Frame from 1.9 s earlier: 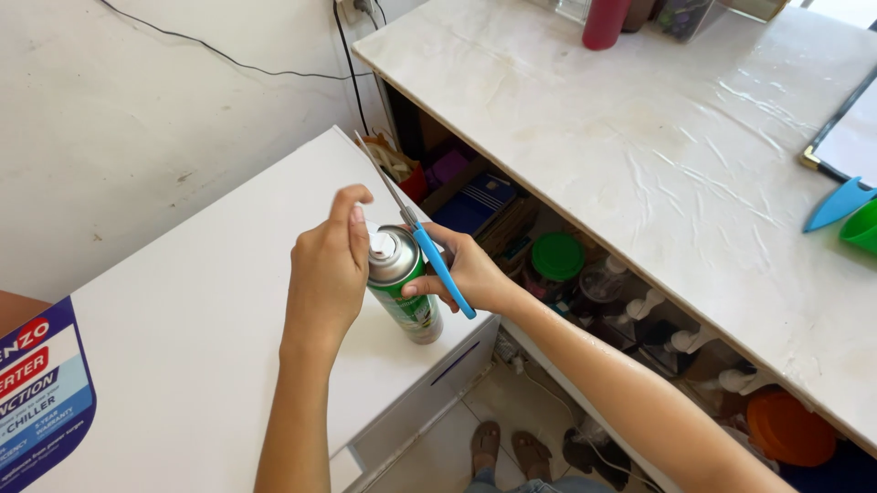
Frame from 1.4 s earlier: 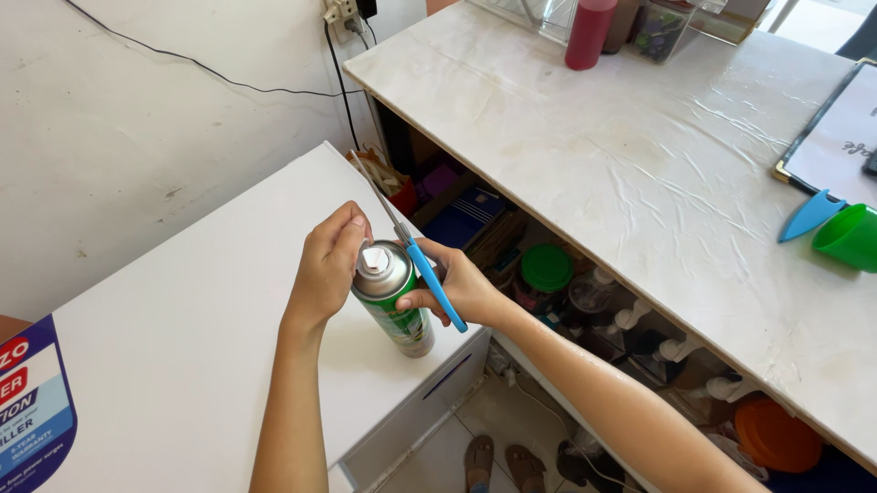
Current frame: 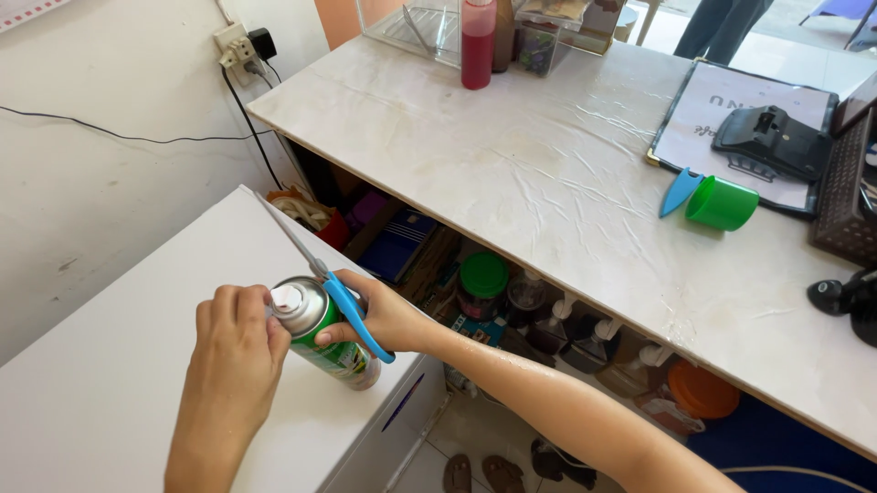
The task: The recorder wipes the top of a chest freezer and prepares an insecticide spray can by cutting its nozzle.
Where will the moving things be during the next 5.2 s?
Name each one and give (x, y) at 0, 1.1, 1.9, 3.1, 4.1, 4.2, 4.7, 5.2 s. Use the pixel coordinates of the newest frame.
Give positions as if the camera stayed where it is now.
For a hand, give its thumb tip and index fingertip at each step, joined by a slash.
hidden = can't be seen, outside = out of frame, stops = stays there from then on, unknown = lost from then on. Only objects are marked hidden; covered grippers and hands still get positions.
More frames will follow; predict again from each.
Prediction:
green insecticide spray can: (329, 337) (356, 320) (356, 320) (489, 476) outside outside outside outside
blue-handled scissors: (332, 285) (697, 310) (804, 333) hidden hidden hidden hidden hidden
small white nozzle cover: (270, 301) (635, 268) hidden (709, 328) hidden hidden hidden hidden
left hand: (274, 320)/(261, 294) (601, 294)/(593, 279) (491, 339)/(482, 363) outside/(484, 412) outside outside outside outside
right hand: (319, 345)/(318, 286) (703, 343)/(703, 303) (694, 303)/(707, 274) (491, 463)/(448, 343) outside outside outside outside

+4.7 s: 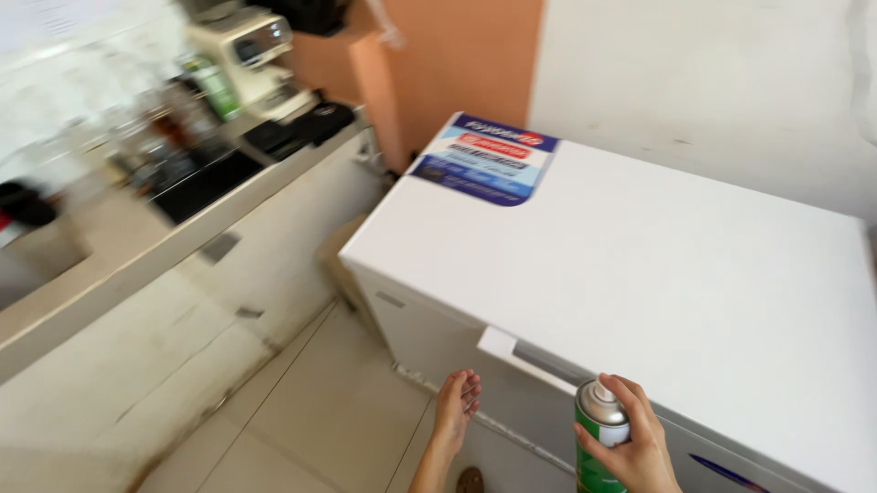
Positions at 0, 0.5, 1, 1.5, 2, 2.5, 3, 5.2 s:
green insecticide spray can: (603, 452) outside (397, 317) (403, 289) (425, 392) (491, 442) (555, 466) (606, 421)
left hand: (462, 374)/(471, 374) (437, 479)/(442, 474) (391, 365)/(413, 358) (393, 330)/(415, 332) (448, 415)/(461, 426) (477, 430)/(480, 428) (510, 432)/(516, 429) (476, 419)/(482, 416)
right hand: (578, 426)/(601, 376) (534, 439)/(545, 373) (366, 235)/(386, 192) (388, 215)/(417, 182) (444, 365)/(487, 341) (489, 410)/(531, 385) (568, 420)/(628, 402) (572, 363)/(613, 309)

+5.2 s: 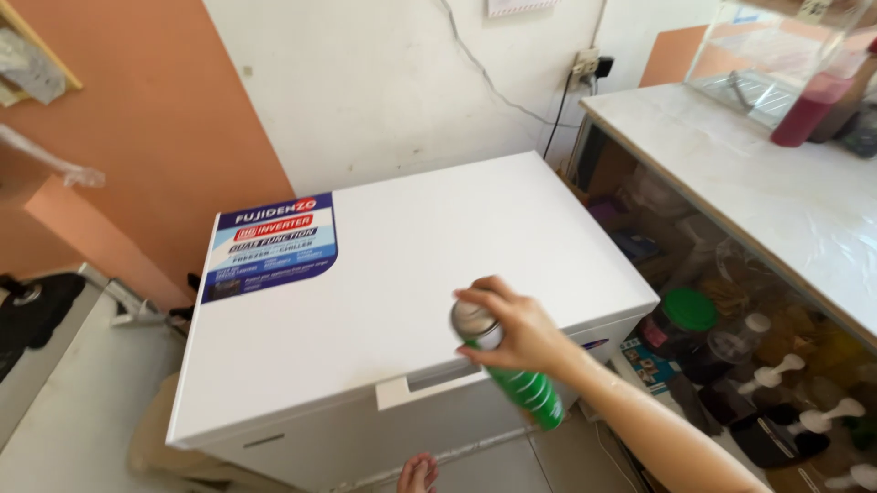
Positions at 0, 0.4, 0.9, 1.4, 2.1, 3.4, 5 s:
green insecticide spray can: (511, 367) (423, 468) outside outside outside (110, 472) outside
left hand: (426, 461)/(428, 454) (415, 481)/(418, 474) outside/(421, 488) outside outside (149, 461)/(179, 458) unknown
right hand: (464, 347)/(461, 289) (398, 459)/(399, 392) outside/(407, 461) outside outside (41, 424)/(64, 380) outside

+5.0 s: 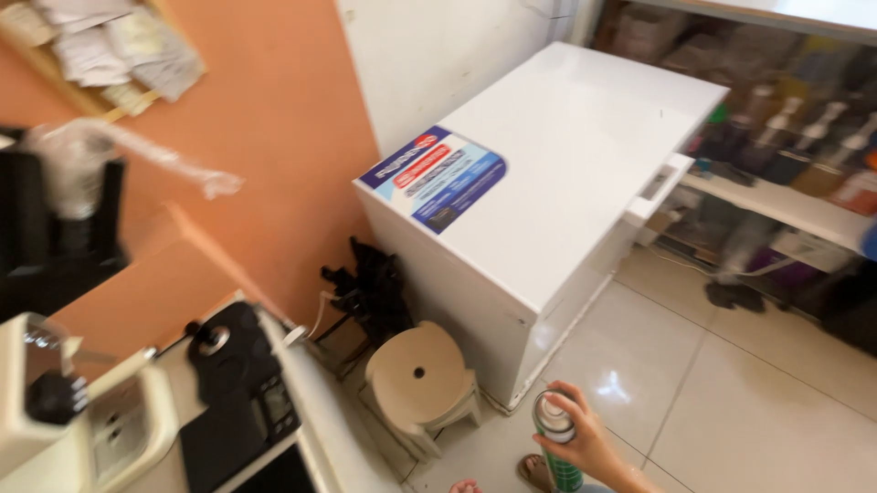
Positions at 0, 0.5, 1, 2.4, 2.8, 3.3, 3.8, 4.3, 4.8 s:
green insecticide spray can: (559, 445) (635, 409) (770, 342) (802, 93) (813, 71) (816, 64) (842, 43) (832, 46) (826, 43)
small white nozzle cover: hidden hidden hidden outside outside (865, 9) outside outside outside
right hand: (537, 435)/(546, 393) (615, 418)/(632, 377) (764, 340)/(781, 296) outside outside (872, 6)/(873, 1) outside outside outside

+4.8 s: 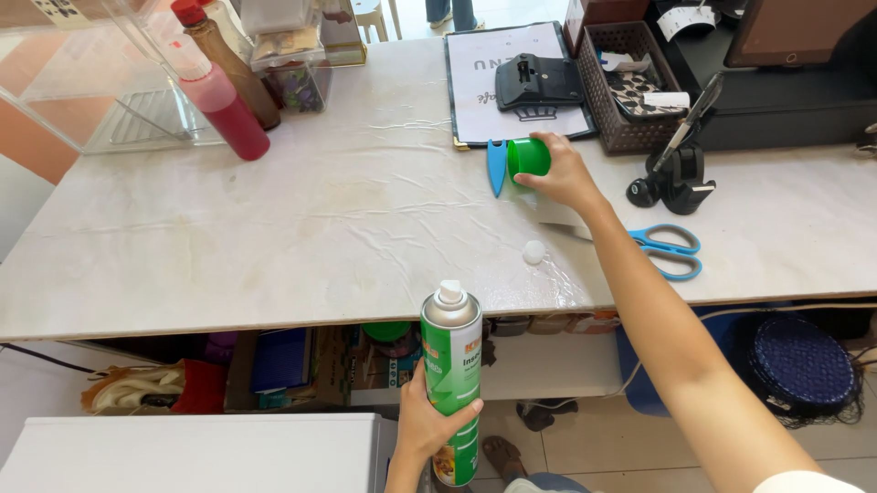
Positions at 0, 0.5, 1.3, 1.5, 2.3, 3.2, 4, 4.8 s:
green insecticide spray can: (454, 386) (463, 394) (468, 402) (463, 394) (466, 408) (379, 407) outside outside
green plastic can cap: (529, 159) (485, 295) (487, 307) (497, 300) (502, 309) hidden hidden hidden
left hand: (478, 401)/(452, 358) (484, 425)/(463, 374) (489, 432)/(468, 376) (486, 435)/(466, 377) (484, 452)/(465, 395) (427, 450)/(383, 414) outside outside
right hand: (517, 178)/(540, 130) (501, 356)/(449, 308) (483, 316)/(458, 296) (496, 321)/(472, 298) (500, 343)/(479, 313) (404, 275)/(393, 249) outside unknown

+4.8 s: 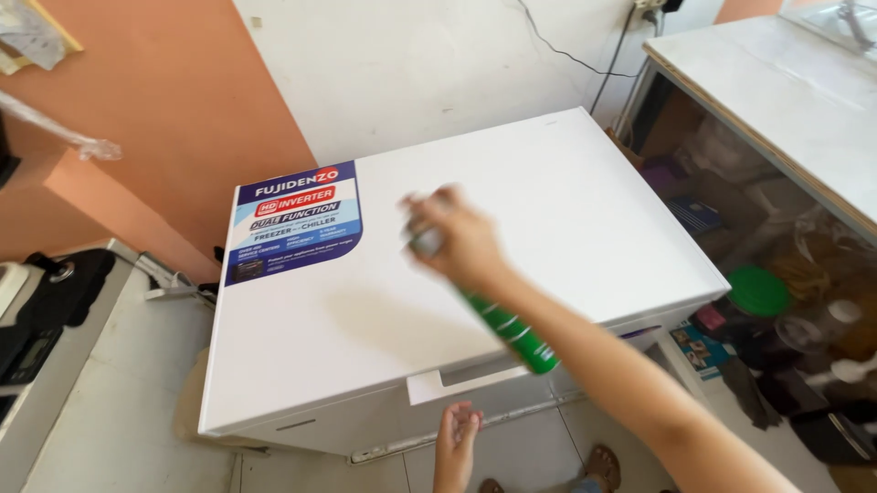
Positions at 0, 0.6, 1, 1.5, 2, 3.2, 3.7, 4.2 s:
green insecticide spray can: (486, 299) (613, 320) (651, 383) outside outside (838, 312) outside outside
left hand: (474, 417)/(471, 405) (484, 450)/(482, 442) (528, 454)/(526, 446) outside/(668, 451) outside outside outside outside
right hand: (417, 252)/(411, 204) (580, 256)/(612, 206) (640, 311)/(680, 262) (708, 476)/(741, 420) outside outside outside outside

